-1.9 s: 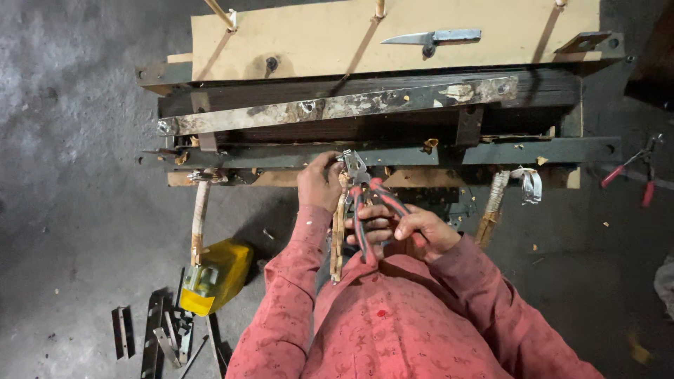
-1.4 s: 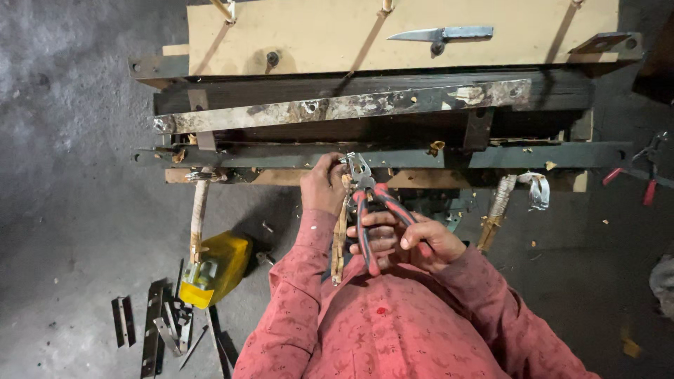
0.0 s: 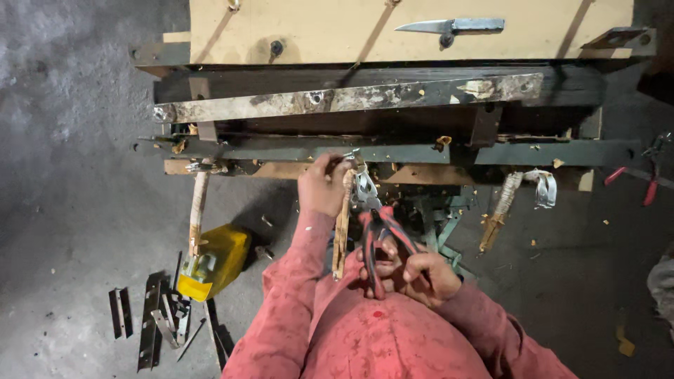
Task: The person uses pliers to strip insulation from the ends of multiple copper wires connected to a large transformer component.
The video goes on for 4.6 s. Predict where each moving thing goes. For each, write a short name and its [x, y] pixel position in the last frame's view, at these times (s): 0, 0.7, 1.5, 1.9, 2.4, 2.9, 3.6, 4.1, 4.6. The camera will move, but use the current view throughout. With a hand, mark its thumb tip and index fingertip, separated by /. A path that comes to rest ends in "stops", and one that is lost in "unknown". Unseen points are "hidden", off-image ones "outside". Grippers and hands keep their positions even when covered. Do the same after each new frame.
red and black handled pliers: [376, 219] [407, 224] [373, 224] [380, 213] [385, 210] [390, 209] [387, 208] stops
left hand: [344, 161]/[341, 157] [354, 166]/[348, 181] [360, 223]/[361, 220] [371, 215]/[368, 207] [376, 215]/[369, 203] [379, 214]/[371, 203] [375, 213]/[376, 206] [378, 216]/[371, 208] [376, 212]/[374, 211]
right hand: [413, 275]/[382, 238] [426, 280]/[404, 256] [399, 271]/[374, 235] [401, 268]/[382, 239] [406, 262]/[392, 236] [407, 238]/[381, 203] [410, 244]/[379, 206] [408, 237]/[387, 211] [400, 220]/[389, 215]

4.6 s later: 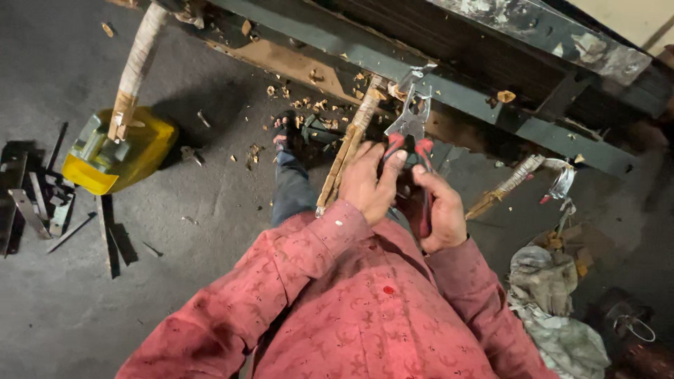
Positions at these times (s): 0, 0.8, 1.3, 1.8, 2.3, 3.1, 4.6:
red and black handled pliers: [409, 147] [407, 145] [406, 150] [404, 158] [401, 165] [401, 175] [391, 199]
bunch of bare silver wire ends: [416, 97] [414, 84] [417, 89] [416, 97] [420, 102] [420, 114] [445, 138]
left hand: [403, 152]/[392, 150] [401, 152]/[399, 157] [410, 180]/[392, 187] [407, 197]/[402, 189] [406, 206]/[415, 186] [397, 197]/[384, 206] [377, 200]/[369, 201]
right hand: [422, 171]/[408, 159] [419, 168]/[417, 183] [415, 166]/[412, 183] [395, 171]/[395, 179] [379, 171]/[384, 175] [413, 196]/[402, 196] [381, 261]/[387, 199]

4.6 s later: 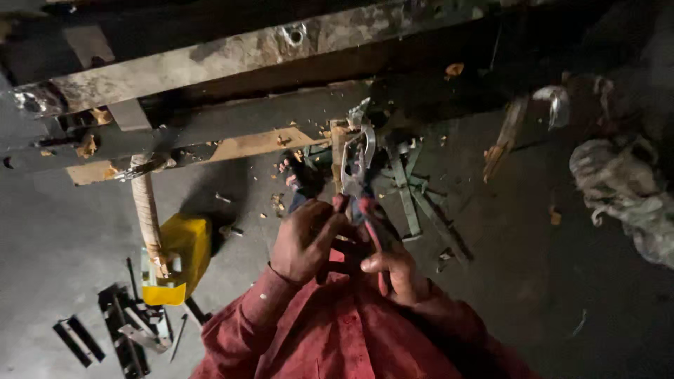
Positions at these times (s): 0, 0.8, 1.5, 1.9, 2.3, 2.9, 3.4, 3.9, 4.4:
red and black handled pliers: [354, 208] [312, 208] [315, 208] [312, 200] [327, 204] [376, 190] [403, 160] [397, 143] [402, 148]
bunch of bare silver wire ends: [366, 135] [342, 148] [342, 148] [342, 148] [341, 137] [364, 127] [358, 121] [350, 123] [339, 115]
left hand: [338, 218]/[335, 221] [296, 205]/[295, 197] [305, 224]/[298, 209] [290, 214]/[291, 197] [302, 232]/[305, 216] [350, 210]/[357, 199] [340, 167]/[348, 162] [347, 132]/[366, 136] [343, 141]/[346, 144]
right hand: [372, 268]/[355, 208] [298, 290]/[309, 245] [317, 254]/[306, 210] [313, 228]/[305, 188] [325, 245]/[316, 209] [381, 235]/[373, 205] [422, 201]/[425, 192] [421, 183]/[415, 173] [432, 187]/[421, 176]

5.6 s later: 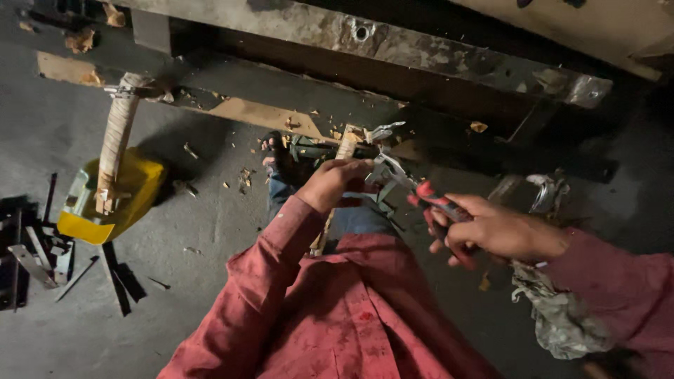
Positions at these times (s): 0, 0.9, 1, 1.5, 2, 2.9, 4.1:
red and black handled pliers: [423, 196] [429, 188] [429, 191] [423, 201] [423, 204] [430, 194] [403, 195]
left hand: [363, 161]/[375, 164] [369, 166]/[378, 175] [367, 163]/[378, 171] [365, 160]/[376, 169] [370, 167]/[375, 172] [371, 168]/[368, 181] [371, 166]/[369, 164]
right hand: [444, 236]/[424, 219] [460, 221]/[429, 202] [457, 225]/[437, 207] [452, 241]/[434, 225] [447, 238]/[432, 219] [449, 240]/[441, 219] [417, 236]/[398, 219]

